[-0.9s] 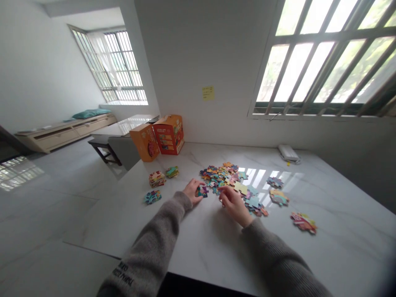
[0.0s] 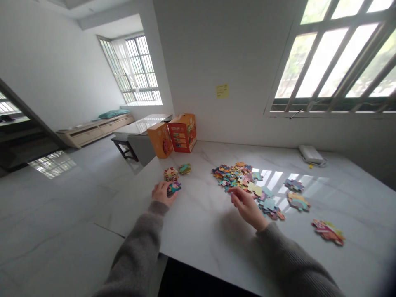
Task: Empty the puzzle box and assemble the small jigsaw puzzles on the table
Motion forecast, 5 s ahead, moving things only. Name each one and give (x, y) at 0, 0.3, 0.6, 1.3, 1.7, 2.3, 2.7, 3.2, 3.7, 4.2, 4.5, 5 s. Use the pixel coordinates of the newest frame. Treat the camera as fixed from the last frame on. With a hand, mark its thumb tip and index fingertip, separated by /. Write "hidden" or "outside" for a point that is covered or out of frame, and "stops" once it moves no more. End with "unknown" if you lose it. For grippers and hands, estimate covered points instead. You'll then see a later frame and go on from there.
green and pale yellow puzzle piece: (255, 189) (255, 189) (255, 188) (240, 189) (237, 194) (232, 187) (185, 165) (186, 168) stops
dark purple puzzle piece: hidden (241, 195) (241, 195) (241, 195) (241, 195) (241, 195) (241, 195) (241, 195) (239, 192) (240, 191) (240, 191) (230, 198)
left hand: (175, 191)/(173, 184) (168, 191)/(164, 184) (210, 193)/(212, 186) (234, 184)/(230, 184) (236, 188)/(233, 189) (226, 193)/(226, 179) (185, 167)/(182, 165) (214, 178)/(212, 177) (236, 196)/(238, 191) (237, 186)/(232, 187) (237, 188)/(235, 185) (229, 205)/(230, 192)
right hand: (232, 194)/(229, 193) (265, 185)/(261, 183) (256, 193)/(254, 191) (244, 194)/(240, 198) (239, 205)/(238, 196) (242, 201)/(239, 187) (246, 197)/(242, 184) (252, 192)/(248, 190) (240, 196)/(240, 193) (244, 197)/(240, 191) (242, 198)/(241, 190) (235, 205)/(231, 193)

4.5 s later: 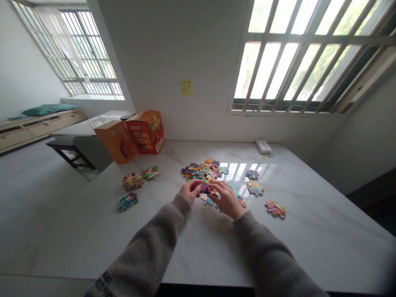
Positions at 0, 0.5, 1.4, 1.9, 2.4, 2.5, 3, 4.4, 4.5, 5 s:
dark purple puzzle piece: (205, 189) (195, 198) (127, 200) stops
teal and beige puzzle piece: hidden hidden hidden (211, 189) (205, 194) (204, 192) (203, 188) (201, 186) (194, 181) (150, 171)
left hand: (204, 185)/(203, 183) (197, 203)/(198, 190) (155, 200)/(157, 195) (211, 203)/(205, 192) (202, 206)/(206, 188) (204, 204)/(205, 186) (201, 190)/(195, 188) (199, 194)/(195, 181) (191, 187)/(186, 178) (155, 172)/(146, 171)
right hand: (209, 195)/(207, 187) (202, 203)/(197, 192) (213, 195)/(212, 192) (217, 194)/(210, 192) (209, 194)/(209, 195) (210, 191)/(213, 195) (209, 191)/(211, 196) (212, 189)/(211, 179) (212, 189)/(211, 179) (218, 186)/(216, 178)

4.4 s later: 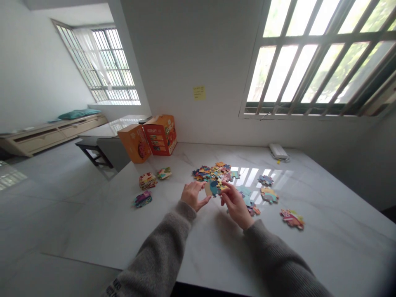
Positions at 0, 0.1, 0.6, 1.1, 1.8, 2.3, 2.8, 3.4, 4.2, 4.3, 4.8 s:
teal and beige puzzle piece: (213, 189) (207, 184) (165, 172) stops
dark patterned puzzle piece: hidden hidden hidden hidden (206, 172) (218, 181) (222, 193) (223, 192) (268, 180) stops
left hand: (210, 197)/(206, 184) (203, 190)/(198, 180) (168, 173)/(160, 172) (203, 173)/(205, 168) (204, 177)/(204, 174) (217, 187)/(221, 175) (220, 194)/(219, 185) (219, 192)/(214, 189) (217, 193)/(218, 190) stops
right hand: (224, 193)/(222, 183) (224, 193)/(223, 183) (230, 191)/(228, 182) (232, 190)/(229, 181) (233, 190)/(229, 181) (229, 189)/(225, 188) (225, 191)/(228, 200) (222, 203)/(219, 193) (265, 178)/(268, 179) (259, 177)/(259, 176) (238, 180)/(238, 172)

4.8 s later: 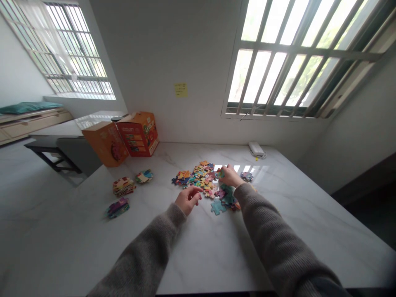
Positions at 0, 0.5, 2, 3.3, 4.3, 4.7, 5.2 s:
green puzzle piece: (220, 174) (204, 190) (142, 174) stops
orange puzzle piece: hidden hidden hidden (202, 183) (245, 187) (249, 190) (249, 191)
left hand: (201, 195)/(202, 193) (199, 190)/(196, 192) (146, 179)/(137, 173) (193, 186)/(194, 174) (198, 191)/(197, 186) (197, 192)/(198, 188) (199, 194)/(200, 190)
right hand: (221, 178)/(221, 171) (204, 187)/(201, 180) (202, 192)/(198, 186) (207, 184)/(209, 187) (243, 192)/(246, 186) (248, 194)/(251, 191) (222, 200)/(223, 197)

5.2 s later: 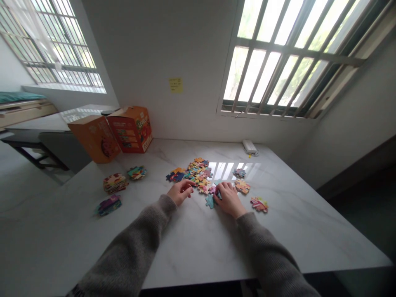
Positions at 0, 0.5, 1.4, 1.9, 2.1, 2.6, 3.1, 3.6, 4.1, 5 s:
purple and pink puzzle piece: (216, 191) (203, 193) (204, 187) (153, 196) (109, 202) (108, 204) (108, 204) (108, 204) (108, 204) hidden
navy blue puzzle piece: (178, 177) (178, 177) (178, 177) (178, 177) (178, 177) (178, 177) (177, 177) (200, 196) (200, 191) (104, 204)
left hand: (193, 190)/(194, 186) (204, 192)/(201, 194) (201, 195)/(199, 181) (152, 202)/(148, 192) (110, 206)/(103, 201) (140, 204)/(142, 196) (181, 180)/(176, 178) (198, 202)/(199, 198) (198, 199)/(200, 185) (106, 206)/(100, 201)
right hand: (215, 195)/(217, 192) (208, 198)/(207, 189) (209, 187)/(211, 190) (202, 195)/(202, 194) (201, 197)/(200, 194) (207, 192)/(205, 189) (207, 194)/(205, 190) (203, 193)/(202, 192) (206, 190)/(206, 195) (203, 196)/(199, 193)

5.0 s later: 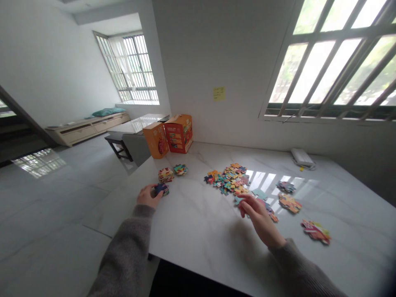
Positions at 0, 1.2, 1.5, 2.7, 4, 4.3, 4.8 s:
navy and red puzzle piece: (209, 179) (209, 180) (219, 187) (171, 189) (164, 193) stops
orange and lime puzzle piece: hidden hidden hidden hidden (244, 193) (239, 196) (233, 199)
left hand: (160, 191)/(156, 187) (208, 183)/(207, 179) (216, 192)/(216, 188) (174, 194)/(172, 190) (236, 195)/(234, 190) (234, 192)/(229, 195) (232, 191)/(227, 194)
right hand: (243, 201)/(238, 198) (243, 201)/(239, 197) (241, 200)/(237, 197) (241, 202)/(235, 198) (250, 193)/(247, 203) (245, 196)/(240, 204) (239, 207)/(239, 198)

